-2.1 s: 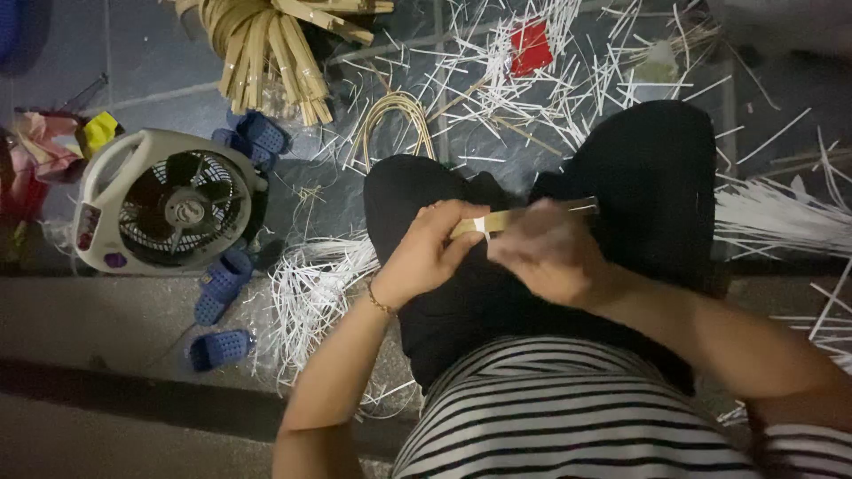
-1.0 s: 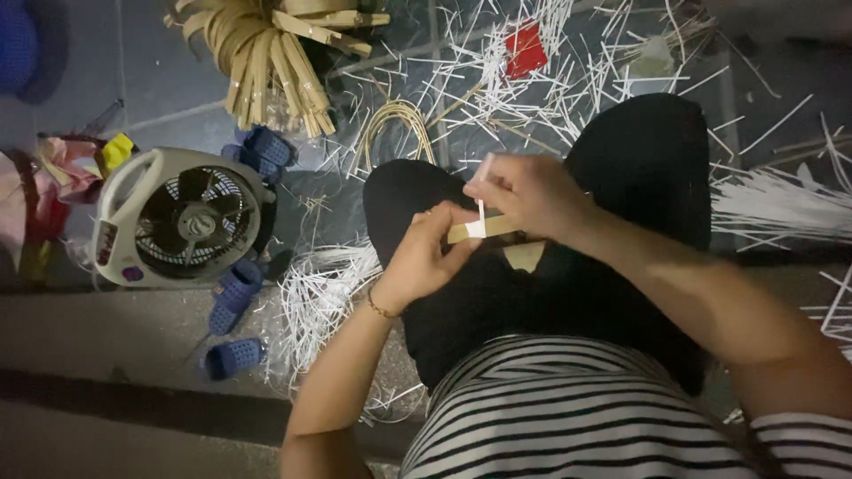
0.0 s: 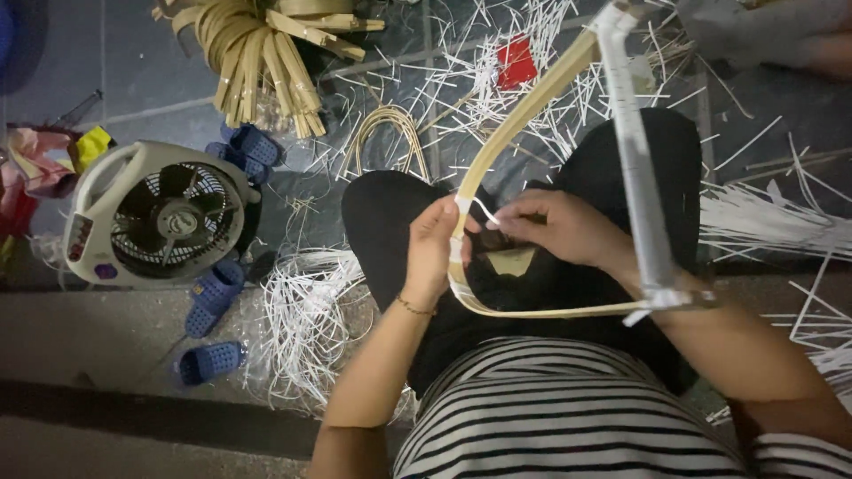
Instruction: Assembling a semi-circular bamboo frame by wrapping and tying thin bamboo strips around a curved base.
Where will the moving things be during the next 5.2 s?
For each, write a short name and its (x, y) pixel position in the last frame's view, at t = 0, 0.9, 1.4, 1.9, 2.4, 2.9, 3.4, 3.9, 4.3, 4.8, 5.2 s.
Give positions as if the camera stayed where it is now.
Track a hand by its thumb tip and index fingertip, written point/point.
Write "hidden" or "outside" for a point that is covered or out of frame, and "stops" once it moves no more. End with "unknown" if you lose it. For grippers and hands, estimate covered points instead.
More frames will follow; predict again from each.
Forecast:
semi-circular bamboo frame with white crossbars: (566, 200) (584, 193) (599, 191) (592, 170) (598, 180) (595, 193) (595, 187) (588, 180) (593, 190) (590, 193) (517, 180)
thin white tying strip: (477, 206) (492, 205) (498, 202) (498, 204) (499, 203) (500, 203) (498, 206) (499, 203) (499, 205) (503, 206) hidden
left hand: (451, 205)/(470, 202) (477, 211)/(495, 207) (485, 209)/(504, 207) (484, 211)/(503, 206) (486, 210)/(506, 207) (486, 209)/(506, 203) (486, 209)/(508, 207) (485, 209)/(505, 202) (484, 209)/(506, 206) (489, 212)/(507, 209) (511, 227)/(514, 224)
right hand: (504, 229)/(496, 224) (500, 200)/(508, 192) (502, 203)/(513, 204) (502, 202)/(513, 205) (505, 201)/(513, 205) (506, 201)/(514, 195) (505, 202)/(513, 194) (499, 210)/(511, 189) (503, 210)/(506, 197) (512, 210)/(516, 202) (523, 198)/(514, 196)

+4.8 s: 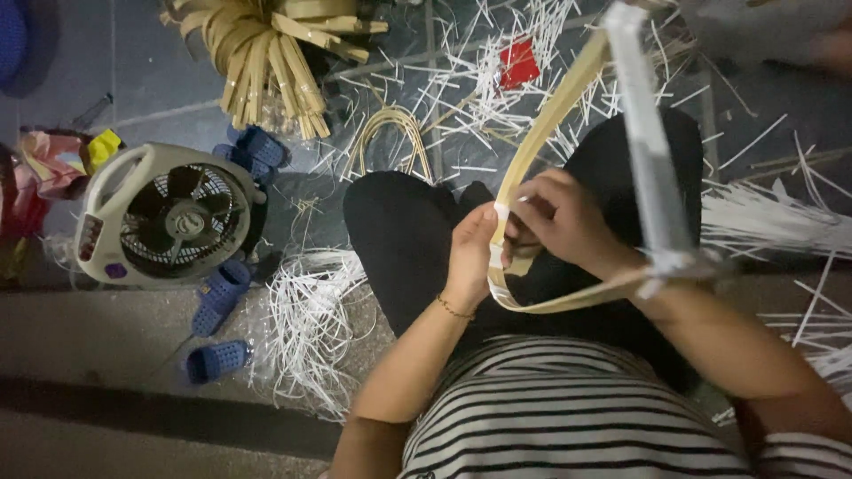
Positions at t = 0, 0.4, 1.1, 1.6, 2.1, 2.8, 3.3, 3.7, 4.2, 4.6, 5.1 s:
semi-circular bamboo frame with white crossbars: (592, 193) (518, 181) (519, 185) (476, 171) (513, 174) (489, 184) (500, 183) (506, 178) (509, 179) (500, 177) (469, 182)
thin white tying strip: (505, 208) hidden hidden (511, 214) (517, 208) (526, 198) hidden hidden hidden hidden (512, 218)
left hand: (491, 213)/(509, 210) (513, 228)/(517, 225) (513, 226)/(525, 213) (503, 207)/(519, 221) (503, 226)/(515, 218) (497, 211)/(513, 217) (494, 213)/(514, 209) (501, 213)/(517, 212) (499, 215)/(515, 219) (483, 220)/(508, 216) (496, 212)/(517, 228)
right hand: (514, 211)/(518, 203) (525, 198)/(516, 197) (518, 217)/(520, 181) (522, 208)/(541, 185) (529, 198)/(532, 199) (528, 205)/(545, 195) (528, 200)/(546, 188) (529, 201)/(546, 188) (526, 202)/(534, 198) (521, 212)/(534, 197) (514, 211)/(513, 223)

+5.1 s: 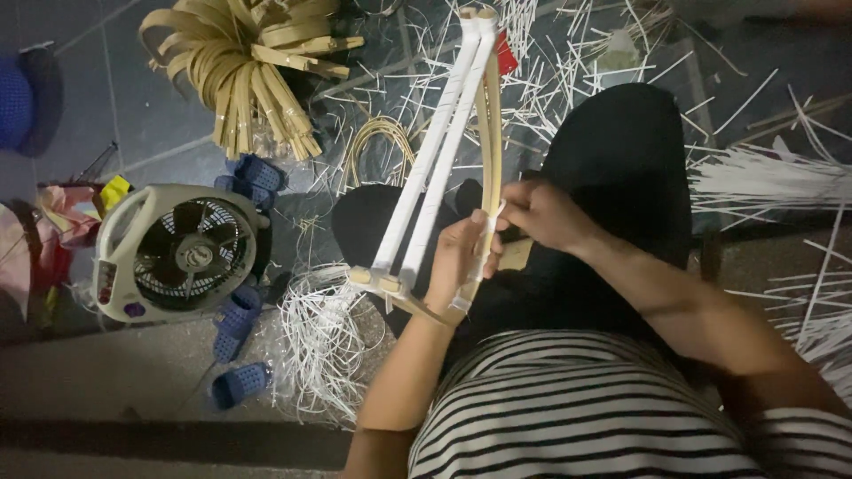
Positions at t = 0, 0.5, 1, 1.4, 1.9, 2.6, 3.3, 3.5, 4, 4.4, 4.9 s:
semi-circular bamboo frame with white crossbars: (446, 186) (447, 176) (458, 160) (411, 174) (377, 169) (401, 169) (428, 140) (438, 130) (568, 121) (496, 175) hidden
green-handled scissors: hidden hidden hidden hidden (696, 320) (718, 315) (641, 301) (651, 288) hidden hidden hidden
thin white tying strip: (495, 216) (494, 210) (487, 220) (492, 229) (495, 223) (525, 229) (535, 219) (526, 208) hidden hidden hidden
left hand: (477, 212)/(501, 226) (463, 212)/(486, 216) (474, 213)/(488, 215) (467, 205)/(495, 213) (482, 186)/(508, 194) (511, 196)/(514, 200) (520, 190)/(515, 200) (515, 188)/(513, 195) (487, 194)/(467, 169) (453, 230)/(439, 207) (313, 268)/(314, 259)
right hand: (496, 209)/(498, 220) (503, 215)/(507, 212) (491, 258)/(505, 246) (517, 242)/(511, 248) (711, 320)/(731, 277) (712, 320)/(730, 301) (595, 293)/(632, 247) (613, 277)/(640, 252) (685, 265)/(694, 252) (562, 175)/(555, 153) (491, 80)/(506, 11)

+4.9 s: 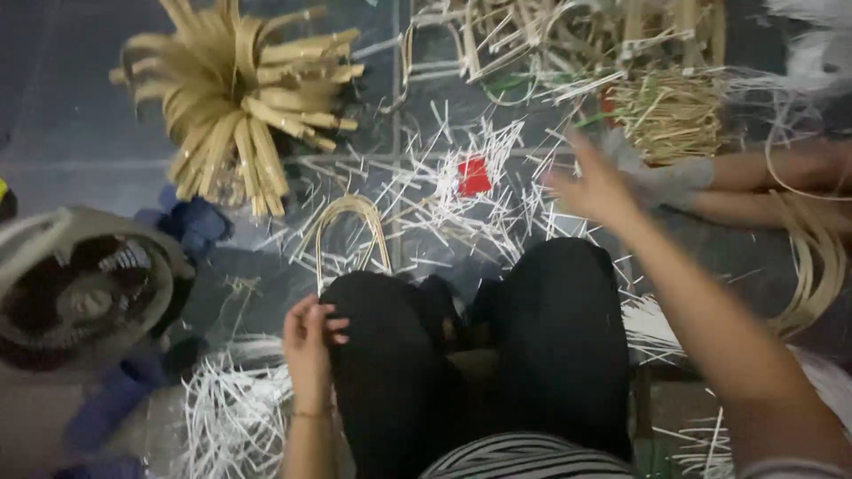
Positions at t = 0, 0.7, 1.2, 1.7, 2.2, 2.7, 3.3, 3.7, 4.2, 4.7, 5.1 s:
pair of bamboo arches with white crossbars: (350, 239) (350, 239) (351, 226) (425, 184) (500, 281) (514, 286) (523, 286) (523, 286) (525, 279) stops
left hand: (318, 308)/(318, 298) (338, 263)/(336, 261) (328, 265)/(326, 269) (360, 259)/(358, 256) (438, 349)/(432, 313) (435, 310)/(435, 288) (450, 327)/(448, 304) (451, 329)/(449, 305) (448, 324)/(445, 302) (448, 325)/(445, 303) (447, 323)/(440, 294)
right hand: (547, 181)/(572, 131) (575, 324)/(597, 287) (628, 342)/(657, 308) (584, 309)/(590, 277) (576, 336)/(587, 296) (571, 346)/(576, 314) (583, 331)/(589, 300) (586, 335)/(588, 303) (585, 330)/(589, 299) (582, 332)/(584, 296) (577, 329)/(582, 290)

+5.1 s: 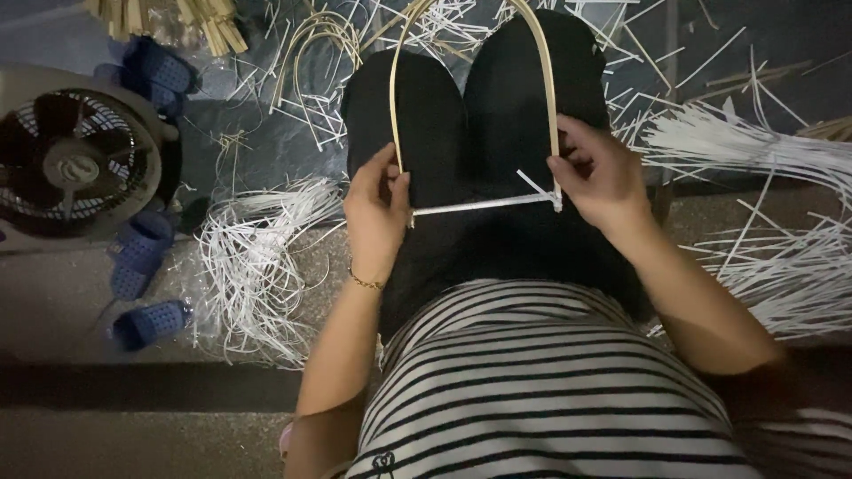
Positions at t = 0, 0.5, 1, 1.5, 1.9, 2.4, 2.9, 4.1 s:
pair of bamboo arches with white crossbars: (474, 104) (466, 107) (460, 86) (468, 114) (459, 125) stops
left hand: (403, 177)/(390, 145) (396, 178)/(383, 148) (387, 165)/(380, 143) (400, 147)/(395, 128) (401, 121)/(414, 113) (405, 122)/(412, 135) (402, 96)/(409, 118) (416, 117)/(428, 102)
right hand: (549, 162)/(553, 115) (545, 166)/(543, 128) (539, 153)/(551, 118) (534, 131)/(529, 117) (522, 71)/(499, 85) (483, 116)/(488, 127) (469, 90)/(475, 102) (491, 78)/(477, 87)

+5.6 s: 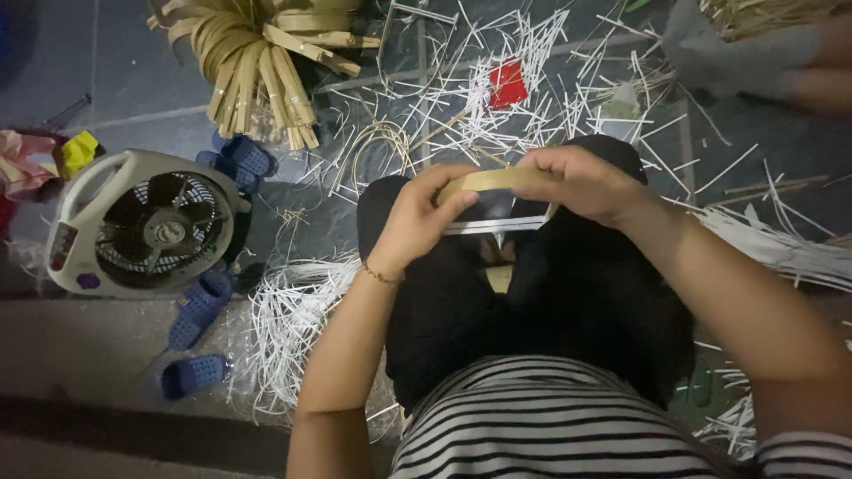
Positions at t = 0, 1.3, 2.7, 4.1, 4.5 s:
pair of bamboo arches with white crossbars: (493, 198) (504, 198) (506, 199) (505, 210) (493, 213)
thin white tying strip: hidden (825, 311) (702, 90) (494, 200) (488, 211)
left hand: (475, 199)/(475, 175) (452, 187)/(453, 170) (481, 197)/(480, 173) (493, 226)/(489, 200) (485, 221)/(487, 200)
right hand: (518, 188)/(510, 189) (806, 339)/(811, 340) (667, 57)/(660, 84) (484, 177)/(502, 175) (503, 221)/(502, 205)

